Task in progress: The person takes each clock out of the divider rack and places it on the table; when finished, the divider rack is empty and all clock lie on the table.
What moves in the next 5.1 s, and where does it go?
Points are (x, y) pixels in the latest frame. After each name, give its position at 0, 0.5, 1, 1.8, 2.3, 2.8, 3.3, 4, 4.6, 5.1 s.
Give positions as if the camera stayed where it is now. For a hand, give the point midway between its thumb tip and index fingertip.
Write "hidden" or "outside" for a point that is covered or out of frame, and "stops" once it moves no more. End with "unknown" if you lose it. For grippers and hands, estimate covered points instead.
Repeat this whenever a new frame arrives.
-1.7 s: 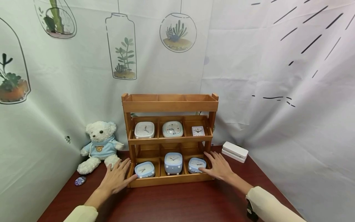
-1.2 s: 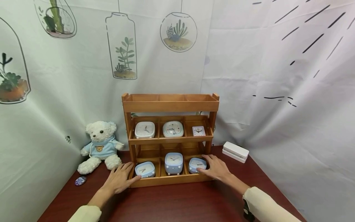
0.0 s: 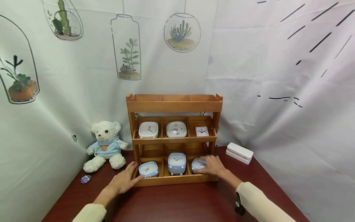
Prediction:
small blue alarm clock: (199, 165) (204, 160) (218, 158) (224, 161) stops
right hand: (194, 168) (198, 162) (213, 161) (219, 163) (219, 161) (213, 161) (202, 161) (186, 160) (173, 162) (171, 166)

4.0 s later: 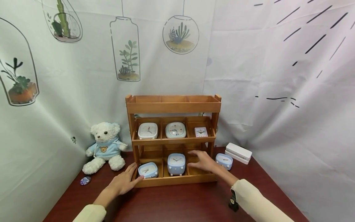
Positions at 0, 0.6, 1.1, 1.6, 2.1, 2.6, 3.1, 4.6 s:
thick blue polka-dot alarm clock: (176, 164) (176, 164) (175, 164) (176, 164) (182, 160) (199, 158) (221, 159) (240, 162)
right hand: (186, 161) (173, 163) (170, 166) (171, 166) (177, 161) (195, 160) (217, 160) (237, 161)

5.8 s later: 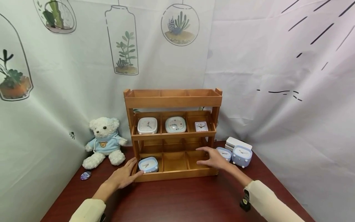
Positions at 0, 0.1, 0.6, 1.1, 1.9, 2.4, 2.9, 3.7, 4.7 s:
light blue rounded alarm clock: (148, 165) (148, 165) (148, 165) (148, 165) (148, 164) (148, 164) (154, 161) (161, 165) (206, 158)
right hand: (194, 158) (189, 159) (166, 161) (151, 164) (143, 166) (143, 167) (149, 165) (156, 171) (203, 163)

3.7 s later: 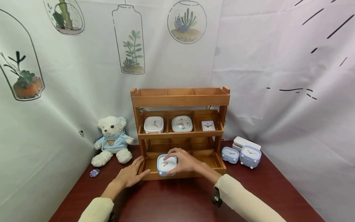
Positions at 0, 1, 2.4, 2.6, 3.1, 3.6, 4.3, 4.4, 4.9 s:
light blue rounded alarm clock: (167, 165) (213, 158) (236, 168) stops
right hand: (162, 170) (210, 164) (234, 172) (232, 171) (224, 157) (215, 137) (203, 125) stops

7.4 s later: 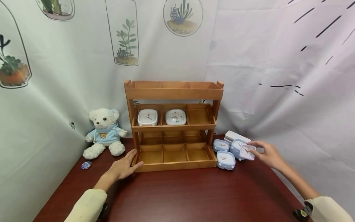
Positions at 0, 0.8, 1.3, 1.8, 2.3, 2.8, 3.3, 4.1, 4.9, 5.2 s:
small square lilac clock: (247, 152) (246, 167) (242, 168) stops
right hand: (248, 149) (246, 165) (242, 163) (234, 145) (213, 128) (186, 115) (174, 113) (170, 115) stops

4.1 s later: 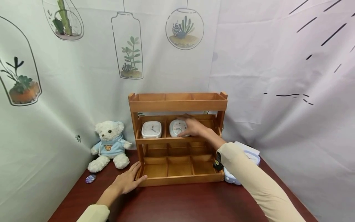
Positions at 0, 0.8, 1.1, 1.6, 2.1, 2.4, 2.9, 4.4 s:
white oval clock with colorful numerals: (179, 128) (180, 128) (180, 129) (183, 129) (201, 140) (215, 159) (228, 181) (233, 195)
right hand: (174, 127) (177, 126) (176, 127) (180, 127) (200, 139) (213, 156) (226, 178) (227, 182)

